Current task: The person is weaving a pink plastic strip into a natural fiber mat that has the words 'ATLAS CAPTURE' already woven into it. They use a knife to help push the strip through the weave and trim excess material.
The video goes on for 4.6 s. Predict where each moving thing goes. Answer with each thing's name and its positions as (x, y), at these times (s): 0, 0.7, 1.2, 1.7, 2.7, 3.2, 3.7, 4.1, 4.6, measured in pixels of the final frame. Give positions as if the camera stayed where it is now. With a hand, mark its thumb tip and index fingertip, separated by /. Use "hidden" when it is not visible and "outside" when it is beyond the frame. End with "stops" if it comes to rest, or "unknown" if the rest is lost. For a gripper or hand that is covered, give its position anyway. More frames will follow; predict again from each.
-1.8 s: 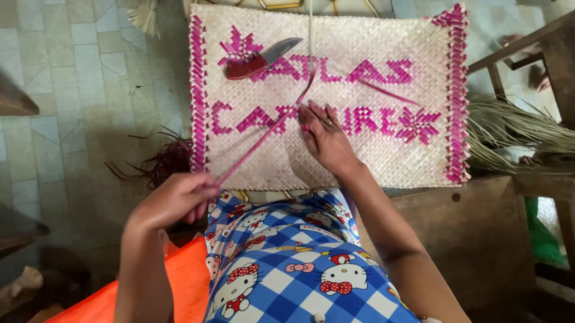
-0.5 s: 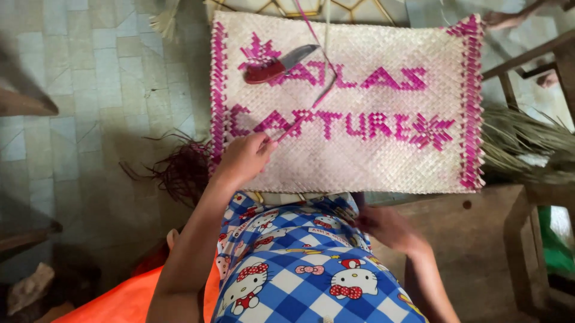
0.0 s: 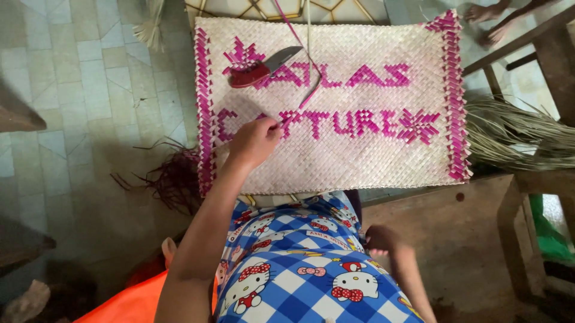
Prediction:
red-handled knife: (265, 68) (276, 71) (370, 103) stops
pink weaving strip: (304, 103) (282, 124) (314, 94) (306, 107) (299, 113) (302, 108) (293, 119) stops
left hand: (278, 130)/(278, 134) (280, 135)/(276, 132) (283, 132)/(279, 129) (262, 163)/(260, 164) (283, 133)/(281, 138) (296, 109)/(294, 117) (297, 117)/(287, 129) (287, 117)/(286, 127) (291, 108)/(292, 115)
right hand: (368, 251)/(365, 250) (271, 88)/(261, 81) (341, 128)/(337, 120) (301, 143)/(300, 124) (303, 143)/(301, 121) (303, 144)/(301, 121) (303, 144)/(301, 121) (303, 144)/(301, 121) (303, 144)/(297, 125)

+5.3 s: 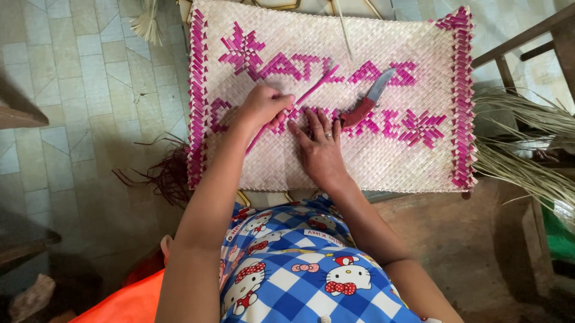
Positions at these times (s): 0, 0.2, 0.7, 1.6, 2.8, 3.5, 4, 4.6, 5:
pink weaving strip: (290, 107) (285, 112) (283, 114) (275, 119) (274, 122) (272, 124) (270, 127) (268, 132) (268, 134)
left hand: (291, 99)/(289, 108) (288, 102)/(281, 117) (279, 119)/(277, 121) (273, 127)/(270, 127) (285, 124)/(276, 127) (278, 123)/(275, 123) stops
right hand: (299, 142)/(287, 124) (298, 143)/(287, 123) (299, 142)/(289, 122) (299, 141)/(290, 120) (297, 140)/(289, 120) (297, 106)/(294, 101) (316, 87)/(320, 85) (301, 99)/(302, 97) (299, 101)/(300, 101)

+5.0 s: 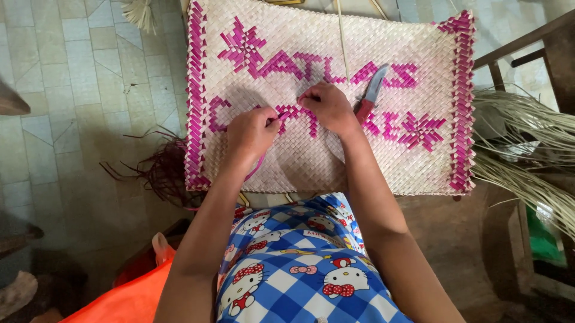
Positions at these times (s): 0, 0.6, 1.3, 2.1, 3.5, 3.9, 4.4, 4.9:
red-handled knife: (368, 99) (368, 99) (368, 99) (368, 99) (368, 99) (368, 101) (374, 95) (393, 117)
pink weaving strip: (270, 135) (270, 135) (270, 134) (270, 136) (268, 141) (264, 154) (259, 159) (261, 161)
right hand: (302, 102)/(303, 101) (302, 99)/(303, 97) (300, 102)/(303, 99) (303, 103)/(305, 101) (302, 104)/(305, 102) (370, 86)/(373, 87) (374, 81)/(386, 75) (392, 101)/(391, 81)

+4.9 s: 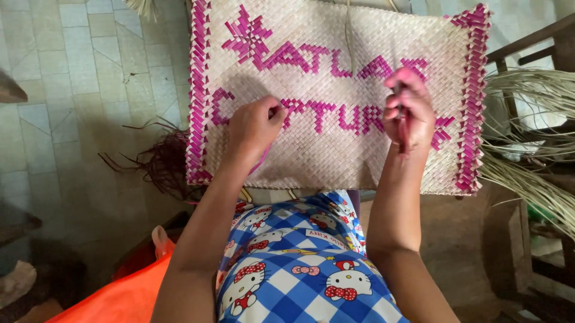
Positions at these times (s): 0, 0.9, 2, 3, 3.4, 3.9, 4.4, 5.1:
red-handled knife: (402, 112) (351, 127) (371, 85) (351, 95) (352, 94) (355, 95) (349, 97) (355, 89)
pink weaving strip: (264, 154) (268, 143) (212, 205) (211, 202) stops
left hand: (285, 114)/(281, 114) (312, 67)/(307, 66) (291, 111)/(278, 107) (287, 113)/(279, 113) stops
right hand: (401, 95)/(401, 74) (343, 114)/(341, 97) (339, 87)/(335, 97) (319, 98)/(319, 99) (319, 98)/(320, 98) (319, 98)/(319, 99) (318, 101)/(318, 107) (317, 94)/(320, 110)

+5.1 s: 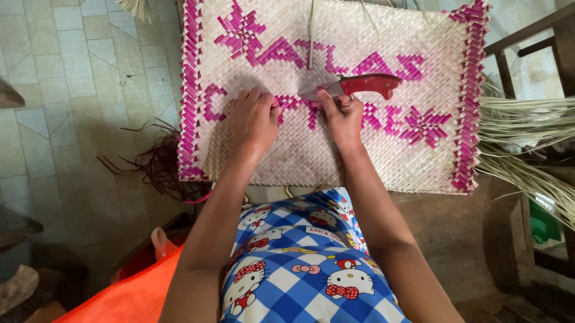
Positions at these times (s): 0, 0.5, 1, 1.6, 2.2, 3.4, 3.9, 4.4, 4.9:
red-handled knife: (348, 85) (350, 67) (343, 60) (339, 56) (384, 70) (350, 81) (347, 85) (350, 82) (305, 122)
pink weaving strip: (204, 196) (202, 200) (201, 200) (201, 200) (203, 198) (279, 106) (277, 106) (276, 106) (259, 130)
left hand: (280, 111)/(273, 112) (281, 110)/(274, 110) (281, 110)/(274, 109) (280, 111)/(275, 108) (288, 103)/(292, 101) (278, 113)/(274, 110) (278, 113)/(274, 111) (278, 112)/(274, 109) (321, 127)/(312, 137)
right hand: (309, 90)/(313, 107) (320, 75)/(326, 90) (320, 74)/(322, 81) (315, 70)/(320, 77) (356, 78)/(356, 82) (308, 89)/(316, 104) (308, 90)/(314, 97) (312, 91)/(319, 94) (307, 104)/(304, 96)

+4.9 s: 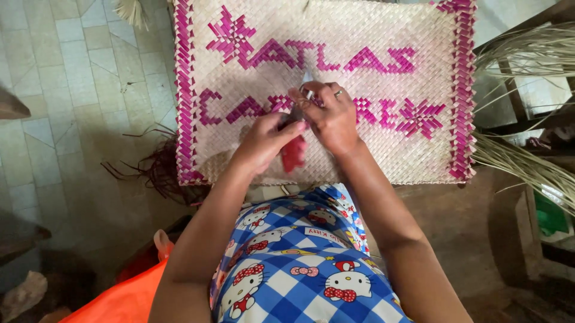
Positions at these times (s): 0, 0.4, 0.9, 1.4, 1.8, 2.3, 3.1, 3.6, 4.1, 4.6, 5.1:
red-handled knife: (296, 121) (253, 126) (254, 128) (252, 127) (252, 126) (252, 127) (249, 118) (247, 117) (241, 109) (251, 103) (296, 107)
pink weaving strip: (252, 131) (240, 152) (223, 178) (223, 178) (223, 178) (223, 178) (223, 178) (223, 178) (223, 178) (223, 178) hidden
left hand: (312, 125)/(304, 136) (255, 126)/(256, 120) (255, 125)/(258, 122) (254, 123)/(257, 119) (254, 122)/(256, 119) (252, 125)/(254, 120) (249, 117)/(256, 114) (245, 115)/(253, 110) (253, 122)/(242, 107) (262, 108)/(255, 100) (290, 104)/(293, 84)
right hand: (298, 103)/(294, 96) (315, 103)/(310, 91) (314, 104)/(306, 94) (315, 105)/(306, 95) (315, 106)/(306, 94) (315, 104)/(304, 94) (314, 103)/(304, 94) (311, 104)/(297, 95) (296, 94)/(299, 87) (293, 102)/(306, 87) (282, 130)/(298, 99)

